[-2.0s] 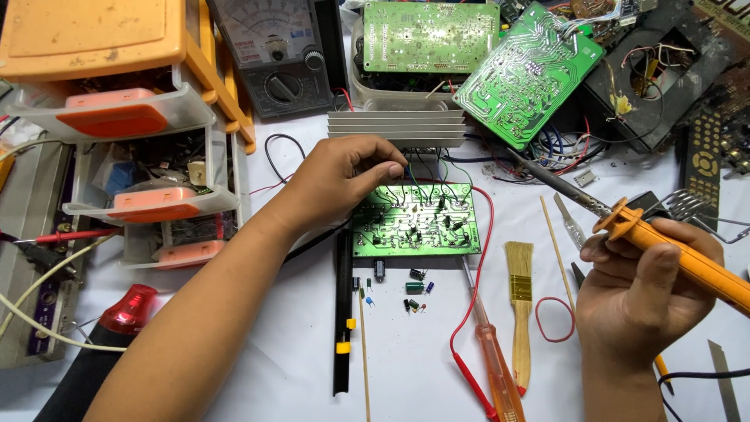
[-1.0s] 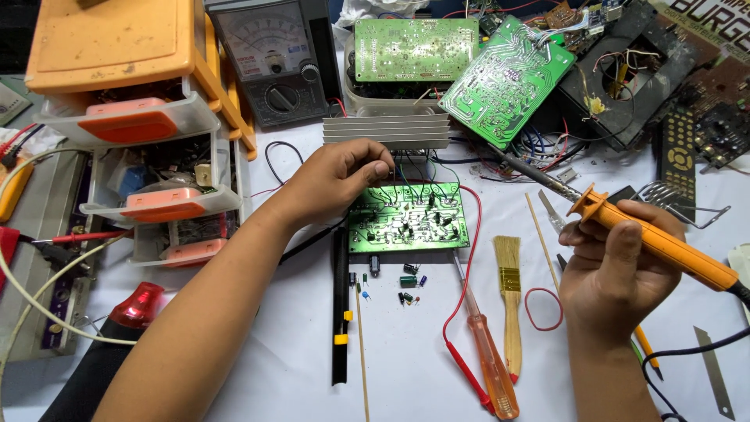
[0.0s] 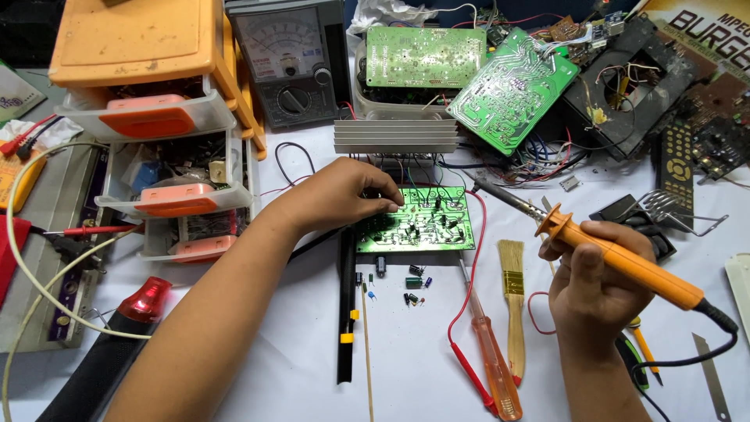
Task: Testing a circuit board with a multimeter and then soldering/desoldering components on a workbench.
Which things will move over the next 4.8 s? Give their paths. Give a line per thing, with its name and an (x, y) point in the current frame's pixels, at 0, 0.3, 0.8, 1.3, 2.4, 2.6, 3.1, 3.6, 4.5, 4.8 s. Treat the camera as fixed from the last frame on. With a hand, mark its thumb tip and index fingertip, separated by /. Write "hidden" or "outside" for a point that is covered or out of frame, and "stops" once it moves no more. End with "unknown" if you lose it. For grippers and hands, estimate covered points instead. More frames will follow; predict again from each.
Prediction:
orange soldering iron: (588, 244) (576, 245) (577, 246) (559, 277) (616, 276) (618, 275) (618, 276) (613, 272) (606, 287) (603, 281)
green circuit board with black components and wires: (414, 220) (414, 220) (414, 220) (414, 220) (414, 220) (415, 220) (436, 211) stops
left hand: (392, 208)/(401, 205) (396, 219)/(402, 216) (394, 220)/(403, 219) (392, 217)/(401, 219) (377, 164)/(382, 158) (381, 164)/(384, 158) (391, 165)/(392, 156) (392, 167)/(394, 160) (424, 223)/(426, 218) (416, 290)/(428, 269)
right hand: (588, 246)/(592, 229) (578, 253)/(587, 236) (577, 252)/(585, 236) (555, 291)/(564, 266) (617, 291)/(620, 266) (617, 284)/(622, 263) (617, 283)/(623, 261) (616, 278)/(620, 258) (610, 297)/(617, 277) (609, 285)/(617, 269)

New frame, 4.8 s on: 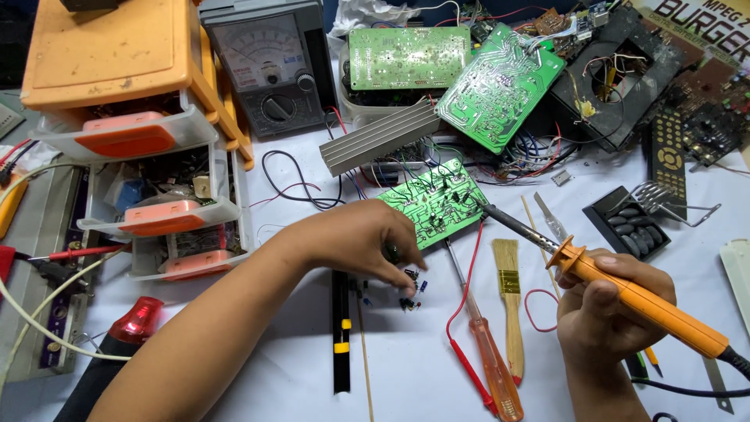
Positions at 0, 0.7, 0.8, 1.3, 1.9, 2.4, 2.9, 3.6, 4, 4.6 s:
orange soldering iron: (598, 278) (600, 278) (601, 280) (574, 292) (516, 312) (500, 305) (493, 300) stops
left hand: (411, 296)/(422, 273) (286, 217)/(292, 224) (279, 222)/(295, 227) (313, 199)/(304, 211) (399, 208)/(389, 201) (392, 220)/(391, 222) stops
right hand: (603, 282)/(611, 265) (598, 283)/(607, 263) (600, 287)/(607, 267) (571, 299)/(574, 277) (502, 303)/(510, 298) (479, 300)/(494, 289) (474, 294)/(489, 284) stops

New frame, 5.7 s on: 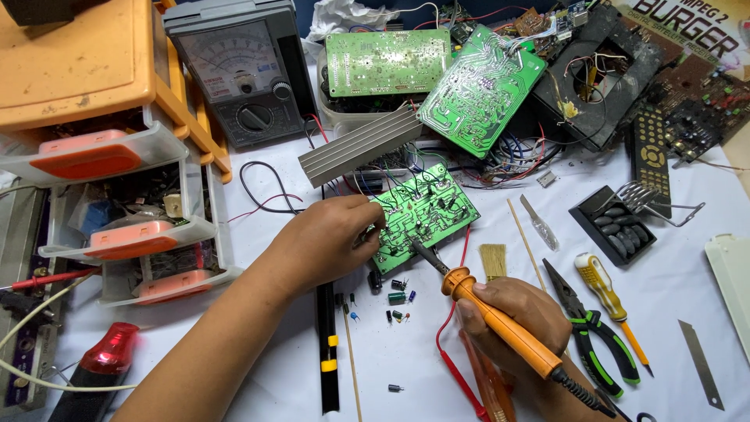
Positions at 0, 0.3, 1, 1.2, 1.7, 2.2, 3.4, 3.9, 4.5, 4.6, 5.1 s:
orange soldering iron: (483, 307) (482, 306) (479, 306) (479, 306) (478, 307) (480, 307) (547, 314) (565, 319) (566, 311) (565, 312) (550, 315)
left hand: (373, 235)/(375, 229) (372, 236)/(376, 230) (371, 236)/(373, 232) (370, 237)/(375, 232) (369, 237)/(372, 234) (374, 225)/(375, 217) (341, 267)/(338, 263) (377, 289)/(384, 283) (380, 318)/(382, 317) (383, 316)/(384, 314) (385, 205)/(390, 203)
right hand: (466, 303)/(479, 292) (465, 302)/(478, 288) (464, 304)/(476, 290) (463, 304)/(475, 290) (463, 305)/(476, 291) (463, 305)/(475, 292) (539, 315)/(551, 299) (559, 308)/(566, 302) (564, 308)/(569, 297) (559, 309)/(571, 299) (540, 308)/(548, 302)

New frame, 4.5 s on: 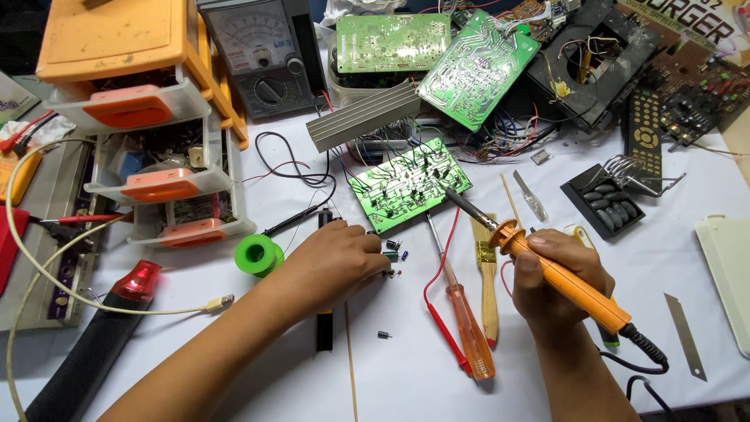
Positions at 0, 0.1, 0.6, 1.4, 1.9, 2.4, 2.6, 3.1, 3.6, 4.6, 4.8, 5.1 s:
orange soldering iron: (537, 258) (535, 257) (522, 261) (478, 255) (473, 252) (465, 254) stops
left hand: (373, 271)/(375, 270) (375, 270)/(377, 268) (379, 164)/(383, 162) (387, 183)/(399, 183) (391, 183)/(406, 178) (389, 184)/(399, 160) stops
right hand: (534, 254)/(541, 246) (529, 254)/(541, 247) (513, 254)/(521, 251) (469, 247)/(477, 244) (460, 245)/(469, 241) (450, 250)/(460, 244) stops

